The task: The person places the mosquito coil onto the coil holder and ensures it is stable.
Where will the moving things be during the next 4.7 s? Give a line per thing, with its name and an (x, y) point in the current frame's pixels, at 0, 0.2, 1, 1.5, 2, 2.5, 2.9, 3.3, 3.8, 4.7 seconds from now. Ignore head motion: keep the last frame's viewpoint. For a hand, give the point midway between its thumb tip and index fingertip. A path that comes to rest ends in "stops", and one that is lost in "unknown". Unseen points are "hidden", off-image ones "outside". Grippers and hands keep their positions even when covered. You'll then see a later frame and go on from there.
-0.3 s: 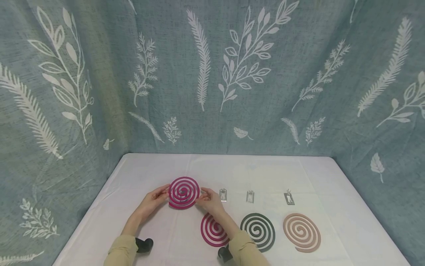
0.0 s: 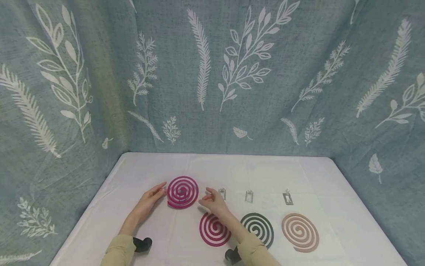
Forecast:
magenta mosquito coil: (215, 229) (215, 229) (215, 229) (215, 229) (215, 229) (216, 228) (217, 221) (216, 220) (217, 220) (218, 200)
left hand: (159, 184) (158, 183) (158, 168) (198, 191) (203, 220) (202, 221) (201, 218) (199, 215) (200, 215) (200, 198)
right hand: (195, 192) (198, 193) (218, 209) (223, 223) (223, 229) (221, 227) (223, 215) (221, 217) (219, 217) (222, 196)

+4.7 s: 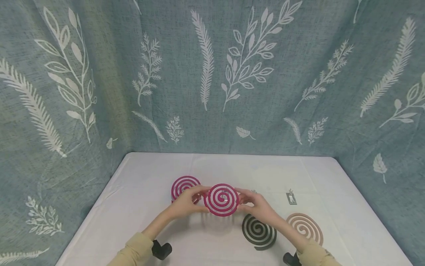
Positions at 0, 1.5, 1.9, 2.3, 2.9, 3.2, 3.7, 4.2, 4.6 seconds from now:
magenta mosquito coil: (222, 199) (225, 171) (225, 171) (226, 173) (227, 176) (226, 177) (226, 180) (225, 183) (225, 184)
left hand: (204, 197) (202, 171) (203, 171) (206, 173) (206, 177) (207, 178) (206, 181) stops
right hand: (226, 196) (231, 172) (230, 173) (231, 175) (231, 178) (230, 180) (228, 183) (228, 185) (227, 187)

